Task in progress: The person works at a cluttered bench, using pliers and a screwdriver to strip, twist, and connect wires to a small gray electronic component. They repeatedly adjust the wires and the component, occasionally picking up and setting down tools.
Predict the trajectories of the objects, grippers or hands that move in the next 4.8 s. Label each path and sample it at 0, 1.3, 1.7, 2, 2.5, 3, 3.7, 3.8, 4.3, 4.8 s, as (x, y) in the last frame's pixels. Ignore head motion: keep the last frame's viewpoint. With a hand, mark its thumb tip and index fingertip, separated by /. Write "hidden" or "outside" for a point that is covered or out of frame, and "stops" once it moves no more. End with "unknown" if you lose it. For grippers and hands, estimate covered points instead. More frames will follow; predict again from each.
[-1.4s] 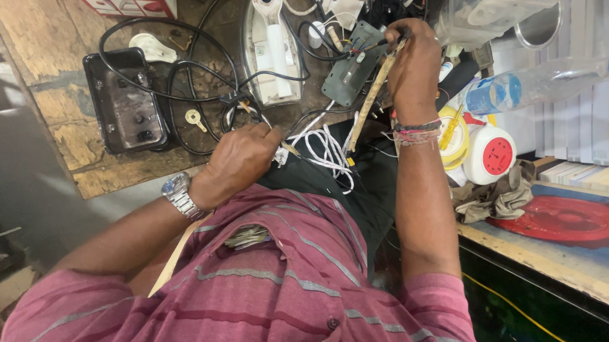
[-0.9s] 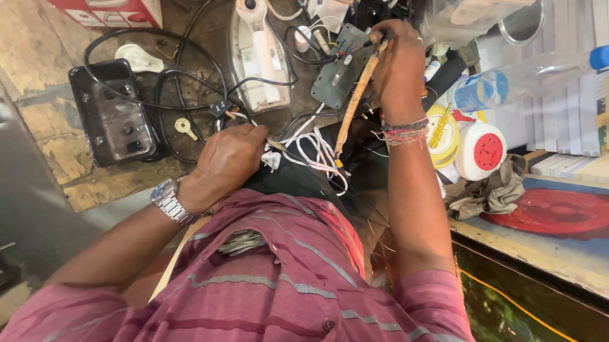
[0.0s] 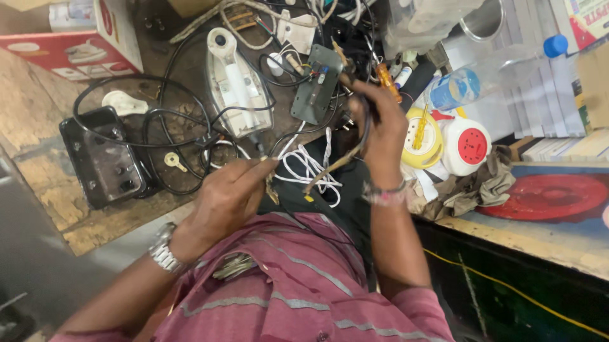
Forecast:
gray electronic component plate: (317, 85) (317, 85) (317, 85) (317, 85) (317, 85) (317, 85) (317, 85) (317, 85) (328, 70) (327, 69)
tan test probe with yellow tape: (360, 133) hidden hidden hidden (592, 225) (502, 193) stops
taped test probe with black lead: (266, 171) hidden hidden hidden hidden (508, 171) stops
small round white part with wires: (276, 63) (276, 63) (276, 63) (276, 63) (276, 63) (276, 63) (276, 63) (280, 60) (300, 49) (300, 50)
left hand: (261, 179)/(273, 158) (295, 120)/(291, 91) (333, 120)/(327, 93) (342, 162)/(339, 132) (561, 244)/(565, 234) outside (295, 36)/(290, 6) (296, 55)/(301, 10) (311, 53)/(306, 46) (312, 53)/(304, 50)
right hand: (350, 104)/(356, 87) outside unknown

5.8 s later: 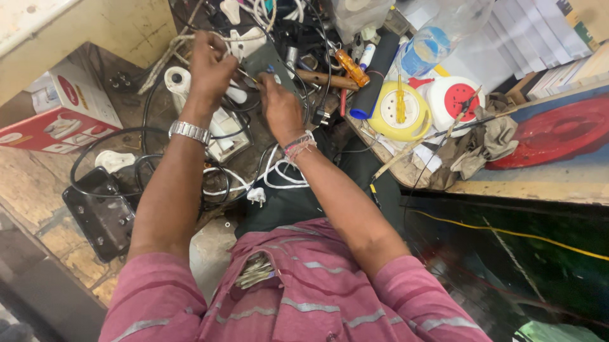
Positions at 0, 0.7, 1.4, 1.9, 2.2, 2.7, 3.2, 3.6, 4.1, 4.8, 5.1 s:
gray electronic component plate: (271, 71) (270, 58) (271, 64) (276, 71) (278, 72) (276, 74) (280, 78) (279, 67) (280, 76) stops
small round white part with wires: (236, 93) (241, 84) (249, 57) (253, 60) (255, 60) (254, 61) (257, 73) (261, 77) (259, 73) stops
black roll with blue end: (375, 76) (375, 76) (375, 76) (375, 76) (375, 76) (375, 76) (375, 76) (375, 76) (375, 76) (390, 77) (388, 78)
left hand: (240, 49)/(226, 33) (256, 54)/(252, 58) (261, 60)/(260, 59) (264, 62)/(262, 60) (263, 63)/(261, 61) (258, 68)/(256, 65) (260, 78)/(260, 75) (265, 82)/(267, 77) (262, 80)/(261, 76) stops
right hand: (260, 82)/(259, 72) (261, 68)/(261, 65) (274, 63)/(274, 59) (268, 60)/(272, 73) (292, 62)/(297, 70) (321, 123)/(324, 112) (303, 126)/(288, 140) (283, 76)/(271, 93) (326, 125)/(335, 108) (334, 130)/(347, 101) (338, 111)/(345, 95)

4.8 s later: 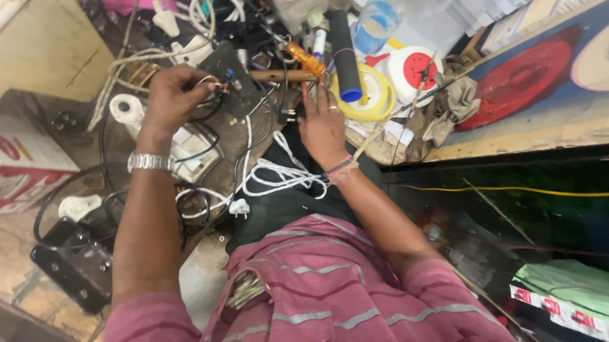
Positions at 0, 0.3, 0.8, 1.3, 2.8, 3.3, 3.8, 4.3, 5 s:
red-handled pliers: (304, 91) (304, 91) (303, 94) (296, 140) (248, 128) (254, 122) (249, 121) (242, 116) (242, 116)
small round white part with wires: (207, 81) (205, 81) (203, 80) (204, 82) (209, 83) (207, 79) (207, 85) (201, 90) (194, 81)
black roll with blue end: (344, 57) (343, 58) (330, 57) stops
left hand: (213, 86)/(212, 80) (212, 86)/(210, 81) (209, 85)/(208, 81) (210, 87)/(209, 81) (218, 88)/(218, 80) (213, 86)/(212, 75) (215, 90)/(216, 82) (209, 84)/(209, 83) (203, 78)/(204, 76)
right hand: (301, 122)/(308, 90) (301, 101)/(305, 84) (295, 116)/(298, 110) (295, 191)/(285, 173) (289, 160)/(258, 139) (285, 161)/(274, 149) (277, 160)/(269, 148) (262, 155)/(260, 144) (264, 157)/(251, 137)

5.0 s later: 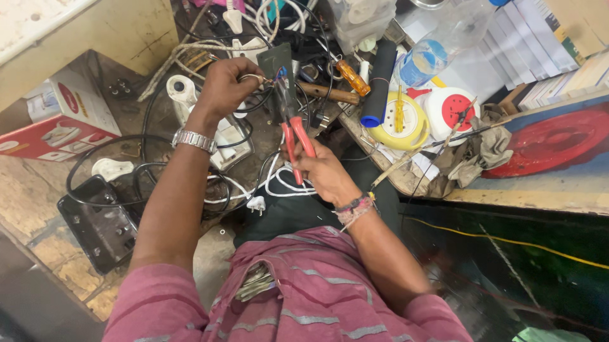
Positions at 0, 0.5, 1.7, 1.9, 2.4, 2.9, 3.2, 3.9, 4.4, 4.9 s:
red-handled pliers: (291, 122) (284, 133) (283, 129) (294, 124) (283, 130) (293, 126) (290, 123) (289, 115) (298, 118) (291, 115)
gray electronic component plate: (279, 76) (277, 78) (280, 86) (281, 85) (280, 86) (280, 86) (285, 85) (284, 76) (293, 101) (293, 101)
small round white part with wires: (249, 79) (253, 84) (252, 81) (251, 81) (252, 80) (252, 79) (256, 82) (249, 84) (226, 52) (217, 56)
left hand: (258, 78)/(259, 77) (260, 86)/(258, 85) (261, 85)/(260, 81) (260, 84)/(261, 81) (260, 82)/(261, 79) (262, 83)/(261, 79) (264, 84)/(264, 81) (261, 82)/(260, 79) (231, 38)/(228, 39) (209, 24)/(206, 22)
right hand: (296, 164)/(288, 142) (291, 177)/(283, 156) (301, 169)/(291, 155) (301, 164)/(298, 150) (303, 171)/(287, 151) (303, 166)/(298, 151) (300, 166)/(296, 155) (294, 152)/(289, 132) (304, 158)/(297, 131) (310, 153)/(308, 143)

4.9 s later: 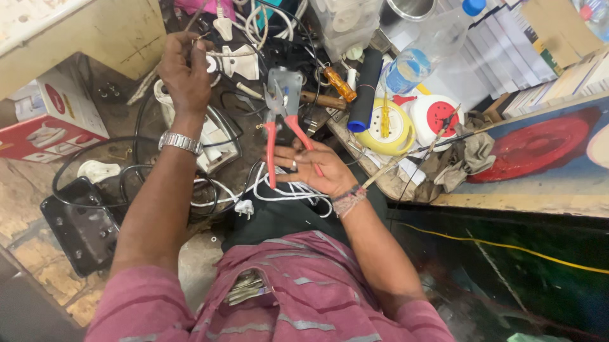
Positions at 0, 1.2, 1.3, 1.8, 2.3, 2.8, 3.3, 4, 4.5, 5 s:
red-handled pliers: (281, 121) (307, 81) (304, 60) (289, 66) stops
tan test probe with yellow tape: (415, 152) (415, 152) (415, 152) (415, 152) (415, 152) (415, 152) (415, 152) (396, 184) (408, 192) (406, 193)
taped test probe with black lead: (442, 130) (442, 130) (442, 130) (442, 130) (442, 130) (442, 130) (442, 130) (442, 130) (454, 154) (432, 170)
small round white part with wires: (209, 63) (265, 165) (267, 163) (266, 153) (256, 149) stops
left hand: (201, 31)/(198, 29) (259, 139)/(260, 132) (257, 138)/(258, 130) (262, 140)/(261, 113) (258, 136)/(257, 108) (271, 180)/(273, 161) (328, 213)/(330, 201) (379, 199)/(375, 192) (393, 199)/(388, 190) (391, 178)/(397, 180)
right hand: (300, 158)/(298, 148) (314, 113)/(317, 86) (306, 100)/(313, 71) (352, 178)/(354, 164) (331, 195)/(329, 181) (393, 196)/(410, 189) (355, 217)/(363, 220) (363, 209)/(396, 203) (394, 203)/(406, 201) (379, 206)/(380, 204)

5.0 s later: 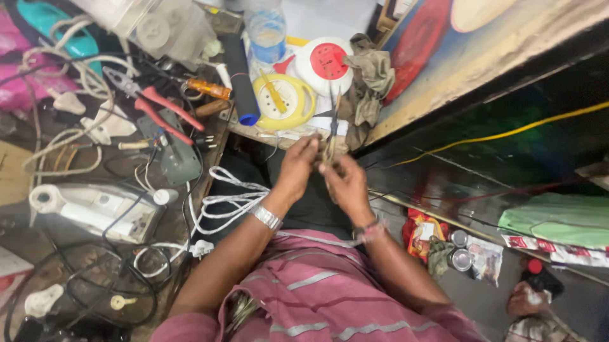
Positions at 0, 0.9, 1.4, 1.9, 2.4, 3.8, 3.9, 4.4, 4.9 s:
tan test probe with yellow tape: (330, 147) (243, 217) (211, 215) (214, 210) (172, 209) stops
taped test probe with black lead: (335, 114) hidden hidden hidden (231, 150) (190, 165) stops
left hand: (313, 140)/(323, 137) (198, 189)/(217, 176) (180, 181)/(199, 178) (210, 190)/(222, 187) (198, 196)/(201, 184) (183, 196)/(195, 197) stops
right hand: (323, 169)/(324, 166) (541, 259)/(562, 236) outside (493, 195)/(497, 185) (246, 159)/(238, 160) (215, 164)/(215, 158) stops

